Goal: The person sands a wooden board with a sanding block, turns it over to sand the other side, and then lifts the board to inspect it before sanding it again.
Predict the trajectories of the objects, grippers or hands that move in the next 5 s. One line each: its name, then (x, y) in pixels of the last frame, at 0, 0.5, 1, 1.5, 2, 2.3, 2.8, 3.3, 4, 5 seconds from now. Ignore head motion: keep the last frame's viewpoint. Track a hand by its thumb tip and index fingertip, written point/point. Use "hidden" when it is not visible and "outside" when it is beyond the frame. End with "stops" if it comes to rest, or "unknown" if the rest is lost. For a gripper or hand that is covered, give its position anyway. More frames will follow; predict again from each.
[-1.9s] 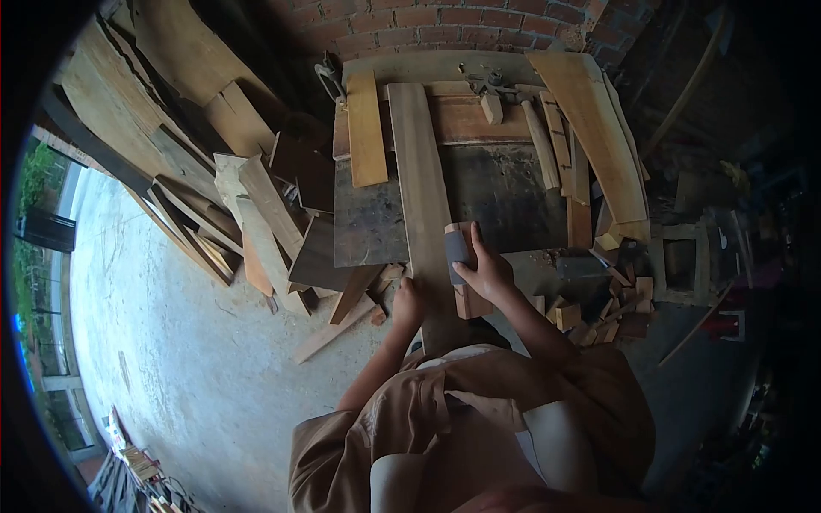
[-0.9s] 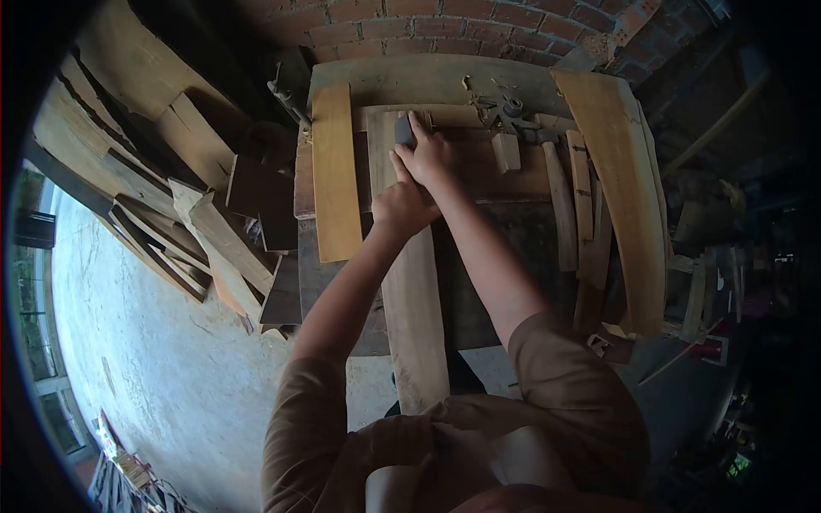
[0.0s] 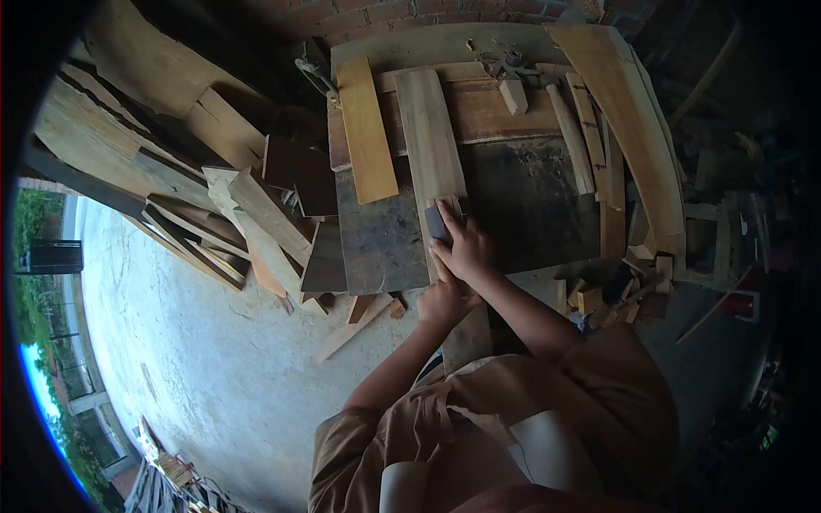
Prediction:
wooden sanding block with grey sandpaper: (450, 240) (415, 98) (457, 294) (406, 113) (432, 210) (462, 294) (425, 89) (437, 172) (428, 76) (462, 161)
left hand: (484, 296)/(426, 255) (447, 138)/(391, 103) (489, 347)/(436, 312) (441, 152)/(382, 119) (467, 259)/(409, 221) (490, 346)/(438, 305) (461, 131)/(403, 97) (476, 221)/(414, 181) (458, 113)/(406, 80) (489, 220)/(439, 172)
right hand: (435, 244)/(441, 202) (398, 98)/(410, 69) (443, 302)/(447, 261) (389, 111)/(398, 81) (416, 212)/(420, 173) (447, 300)/(454, 261) (411, 89)/(420, 63) (422, 172)/(429, 136) (413, 73)/(425, 50) (448, 162)/(461, 127)

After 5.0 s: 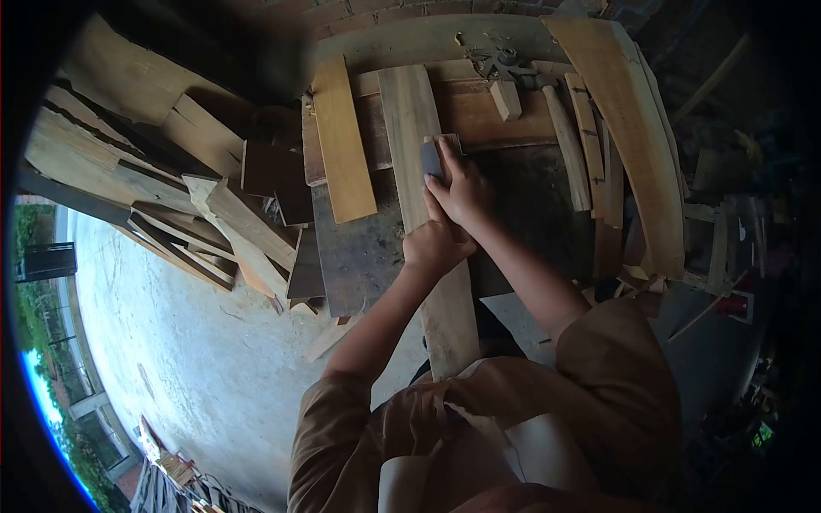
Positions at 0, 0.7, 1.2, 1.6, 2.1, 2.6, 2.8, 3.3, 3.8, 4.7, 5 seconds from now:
long pale wooden board: (430, 212) (430, 212) (430, 212) (430, 212) (430, 212) (429, 135) (431, 135) (439, 152) (434, 229) (427, 215) (427, 215)
wooden sanding block with grey sandpaper: (445, 178) (432, 269) (403, 129) (413, 150) (438, 293) (432, 194) (437, 201) (462, 249) (454, 364) (441, 309) (422, 235)
left hand: (474, 244)/(419, 190) (476, 320)/(407, 282) (447, 181)/(382, 145) (454, 200)/(389, 159) (475, 343)/(416, 306) (450, 244)/(409, 210) (413, 232)/(394, 221) (438, 248)/(425, 251) (428, 354)/(433, 357) (425, 336)/(392, 308) (462, 293)/(400, 240)
right hand: (430, 180)/(444, 140) (419, 270)/(427, 226) (391, 133)/(403, 96) (398, 149)/(410, 110) (425, 299)/(432, 256) (423, 198)/(431, 153) (424, 200)/(433, 155) (450, 246)/(471, 203) (445, 364)/(464, 319) (427, 309)/(437, 264) (407, 232)/(422, 185)

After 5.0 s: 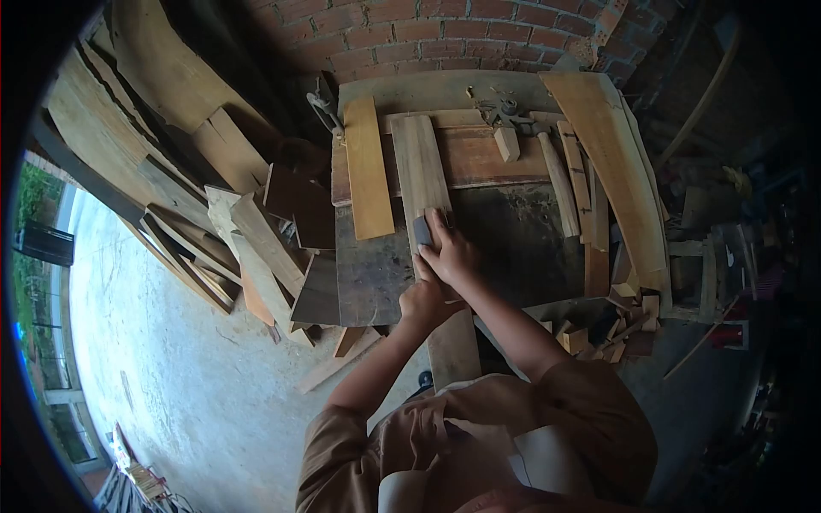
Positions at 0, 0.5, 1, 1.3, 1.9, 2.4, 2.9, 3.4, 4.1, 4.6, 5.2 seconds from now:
wooden sanding block with grey sandpaper: (435, 250) (408, 136) (439, 320) (411, 205) (423, 256) (434, 269) (436, 273) (439, 235) (436, 170) (466, 288) (434, 114)
left hand: (468, 302)/(415, 254) (437, 170)/(386, 147) (465, 363)/(415, 333) (444, 250)/(390, 216) (457, 300)/(400, 270) (466, 318)/(411, 280) (471, 319)/(414, 283) (468, 285)/(415, 248) (466, 219)/(415, 186) (488, 344)/(440, 299) (456, 152)/(410, 123)
right hand: (422, 248)/(436, 208) (395, 139)/(408, 111) (427, 326)/(435, 286) (400, 207)/(408, 171) (412, 261)/(419, 218) (419, 274)/(432, 230) (422, 274)/(434, 230) (427, 237)/(440, 198) (424, 172)/(437, 140) (453, 291)/(468, 251) (420, 116)/(436, 93)

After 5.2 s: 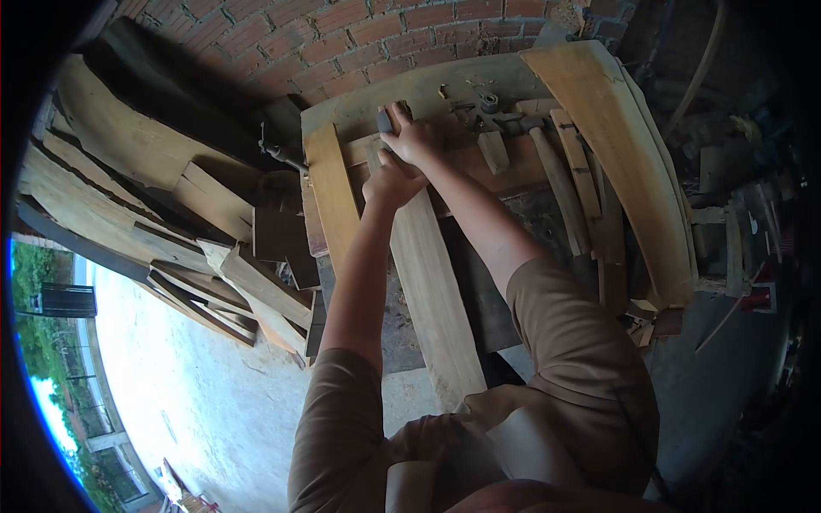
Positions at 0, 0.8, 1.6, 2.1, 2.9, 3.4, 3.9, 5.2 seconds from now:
long pale wooden board: (423, 263) (423, 263) (423, 263) (423, 263) (423, 263) (423, 263) (423, 263) (408, 196)
wooden sanding block with grey sandpaper: (399, 135) (434, 319) (426, 327) (408, 282) (450, 372) (393, 190) (423, 291) (444, 306)
left hand: (432, 178)/(374, 151) (470, 369)/(410, 330) (467, 372)/(407, 340) (451, 335)/(390, 299) (478, 414)/(424, 378) (435, 243)/(376, 209) (461, 338)/(401, 305) (479, 353)/(426, 312)
right hand: (383, 141)/(398, 107) (421, 319)/(433, 275) (414, 328)/(415, 285) (398, 287)/(399, 240) (437, 377)/(444, 340) (385, 190)/(391, 151) (412, 291)/(415, 246) (434, 310)/(442, 256)

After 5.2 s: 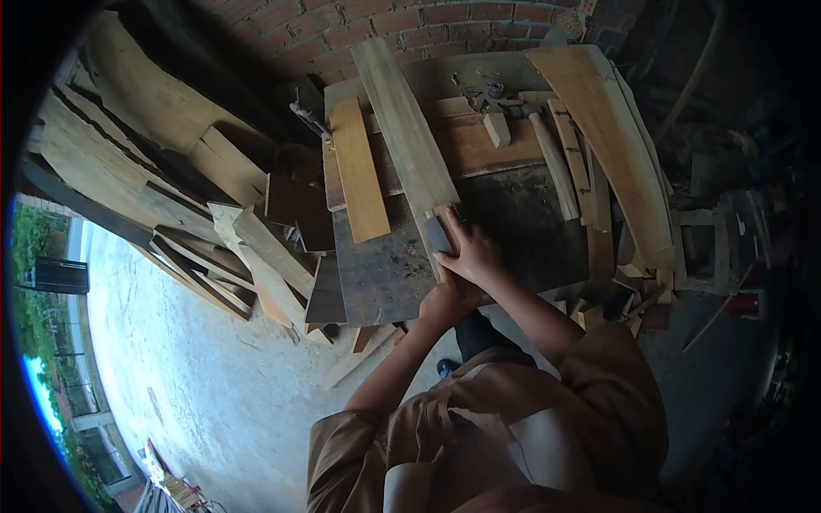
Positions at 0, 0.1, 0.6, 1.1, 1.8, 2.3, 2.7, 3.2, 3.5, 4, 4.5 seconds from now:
long pale wooden board: (419, 164) (424, 171) (421, 166) (411, 166) (433, 156) (418, 165) (427, 177) (456, 178) (467, 199) (473, 203) (465, 186)
wooden sanding block with grey sandpaper: (452, 250) (467, 269) (548, 286) (550, 234) (548, 236) (547, 236) (550, 226) stops
left hand: (481, 298)/(433, 260) (480, 320)/(446, 283) (422, 261)/(419, 262) (426, 229)/(428, 238) (468, 220)/(458, 228) (425, 220)/(415, 221) (420, 209)/(419, 225) (428, 171)/(442, 176) (432, 164)/(452, 168) (440, 165)/(460, 168) (446, 176)/(465, 179)
right hand: (442, 256)/(451, 207) (455, 278)/(466, 227) (541, 287)/(562, 245) (542, 237)/(552, 194) (539, 242)/(549, 200) (537, 240)/(550, 204) (483, 193)/(481, 188) (527, 133)/(475, 151) (548, 128)/(492, 144) (558, 138)/(506, 143) (551, 145)/(495, 160)

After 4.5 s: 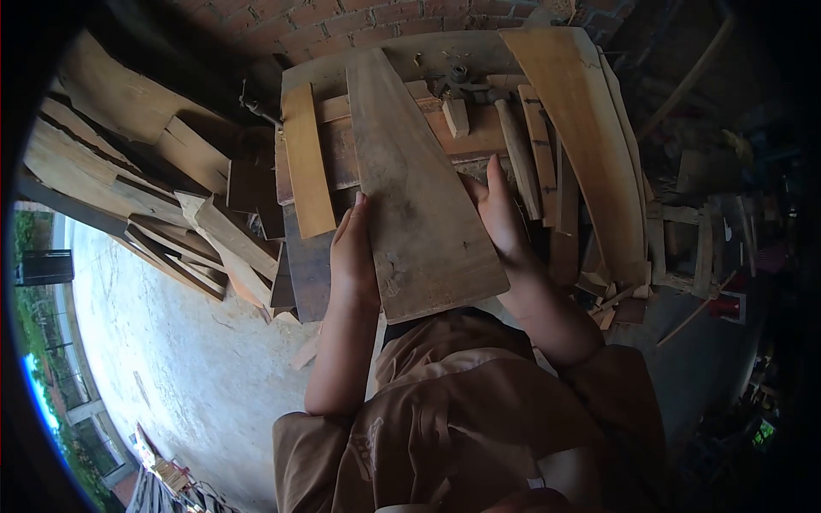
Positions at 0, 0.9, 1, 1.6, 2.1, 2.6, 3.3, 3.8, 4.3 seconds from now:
long pale wooden board: (413, 182) (414, 185) (413, 180) (415, 183) (410, 178) (416, 169) (388, 123) (396, 135) (422, 210)
left hand: (362, 193)/(390, 191) (365, 198)/(388, 199) (370, 202)/(391, 209) (353, 148)/(394, 147) (347, 147)/(387, 148) (377, 150)/(391, 157) (413, 233)/(411, 220) (393, 183)/(391, 170) (369, 157)/(380, 168)
right hand: (492, 153)/(427, 168) (488, 157)/(435, 166) (467, 170)/(428, 179) (468, 219)/(448, 212) (515, 218)/(453, 216) (495, 206)/(468, 206) (509, 288)/(512, 269) (487, 254)/(493, 259) (483, 203)/(459, 195)

